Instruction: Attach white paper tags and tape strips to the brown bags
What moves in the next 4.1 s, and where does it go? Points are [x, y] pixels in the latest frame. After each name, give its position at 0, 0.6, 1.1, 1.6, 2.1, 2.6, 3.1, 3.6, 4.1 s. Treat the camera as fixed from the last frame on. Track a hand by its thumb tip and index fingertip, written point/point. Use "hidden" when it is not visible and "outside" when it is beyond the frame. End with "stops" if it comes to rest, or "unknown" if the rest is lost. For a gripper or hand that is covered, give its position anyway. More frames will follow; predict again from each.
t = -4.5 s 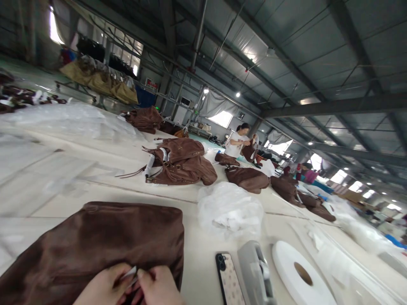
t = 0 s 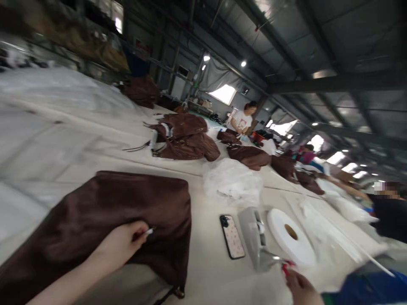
brown leather shoulder bag: [121, 216] [125, 213] [127, 211] [129, 213] [126, 212] [129, 211] [129, 210] [131, 210] [135, 208]
small white paper tag: [149, 232] [146, 234] [146, 235] [150, 235] [151, 231] [150, 231] [151, 235] [149, 237] [158, 234]
piece of clear tape: [283, 263] [150, 232] [147, 236] hidden hidden hidden hidden hidden hidden
left hand: [142, 237]/[145, 240] [137, 238]/[145, 228] [140, 238]/[145, 240] [144, 238]/[151, 241] [144, 234]/[146, 232] [147, 233]/[155, 235] [144, 237]/[153, 234] [143, 223]/[147, 226] [157, 224]/[158, 224]
right hand: [290, 271]/[287, 278] [153, 229]/[152, 234] [148, 238]/[146, 244] [147, 235]/[149, 247] [158, 230]/[158, 239] [156, 231]/[155, 240] [156, 228]/[155, 239] [153, 242]/[147, 246] [161, 235]/[159, 241]

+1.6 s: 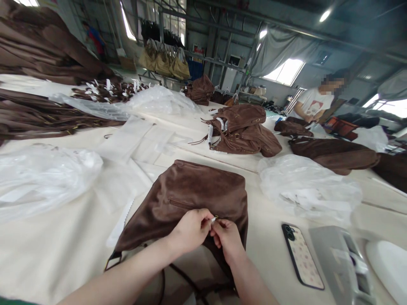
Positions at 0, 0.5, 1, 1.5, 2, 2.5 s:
left hand: [209, 223]/[214, 227] [208, 219]/[210, 217] [211, 219]/[217, 222] [209, 222]/[216, 222] [207, 208]/[211, 213] [218, 213]/[218, 213]
right hand: [211, 220]/[212, 231] [220, 219]/[219, 227] [218, 220]/[217, 227] [218, 216]/[216, 226] [215, 227]/[210, 228] [221, 223]/[218, 228]

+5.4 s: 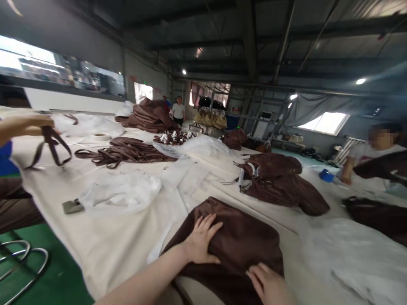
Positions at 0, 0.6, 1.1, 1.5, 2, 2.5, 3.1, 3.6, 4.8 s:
brown leather shoulder bag: [232, 241] [238, 263] [248, 240] [253, 235] [254, 236] [254, 239] [262, 244] [261, 247] [269, 253]
long white paper strip: hidden hidden hidden hidden hidden outside [201, 239] [203, 270] outside
left hand: [218, 268]/[221, 224] [196, 236]/[192, 233] [212, 217]/[212, 223] [226, 223]/[223, 226] [225, 226]/[220, 223] [223, 223]/[217, 221] [204, 240]/[211, 238] [220, 253]/[224, 259] [194, 293]/[183, 297]
right hand: [255, 274]/[251, 278] [281, 288]/[282, 294] [288, 287]/[290, 273] [304, 288]/[291, 266] [376, 299]/[370, 295] outside [237, 256]/[230, 252] [223, 267]/[220, 271] [225, 257]/[224, 259]

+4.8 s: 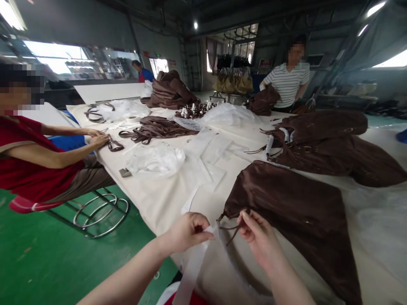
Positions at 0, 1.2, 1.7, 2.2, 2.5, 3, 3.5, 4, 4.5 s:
brown leather shoulder bag: [296, 216] [295, 213] [281, 207] [269, 202] [273, 202] [300, 221] [303, 224] [305, 223] [305, 221]
long white paper strip: [194, 263] [195, 247] [202, 244] [190, 266] [201, 278] [195, 276] [203, 270] [182, 284] [178, 267]
left hand: [215, 238]/[206, 239] [220, 243]/[222, 229] [226, 237]/[224, 232] [227, 233]/[225, 232] [231, 241]/[228, 239] [225, 230]/[220, 238] [227, 234]/[218, 246] [211, 241]/[202, 251] [208, 226]/[200, 235]

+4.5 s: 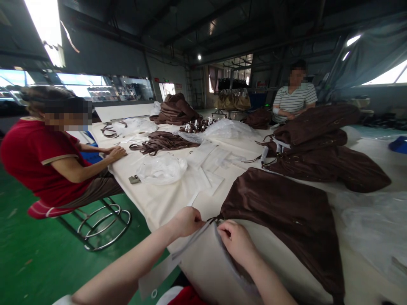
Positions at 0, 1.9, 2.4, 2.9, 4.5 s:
brown leather shoulder bag: [286, 213] [284, 213] [287, 211] [278, 204] [282, 212]
long white paper strip: [178, 256] [191, 247] [205, 241] [219, 226] [225, 217]
left hand: [205, 222]/[198, 230] [214, 220]/[213, 225] [219, 216]/[219, 221] [220, 215]/[221, 218] [224, 227]/[227, 224]
right hand: [222, 230]/[217, 233] [224, 215]/[222, 221] [229, 214]/[226, 223] [224, 217]/[224, 225] [226, 217]/[228, 225]

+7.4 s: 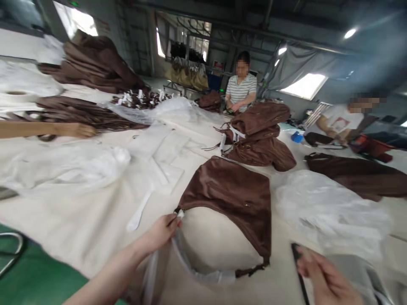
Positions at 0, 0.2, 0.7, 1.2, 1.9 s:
brown leather shoulder bag: [232, 199] [230, 191] [232, 189] [238, 197] [241, 197]
long white paper strip: [153, 267] [150, 270] [151, 266] [156, 271] [179, 230]
piece of clear tape: hidden [198, 213] [179, 217] [180, 220] hidden
left hand: [181, 218]/[178, 229] [179, 220]/[178, 230] [181, 212]/[177, 228] [182, 223]/[180, 229] [171, 239]/[178, 223]

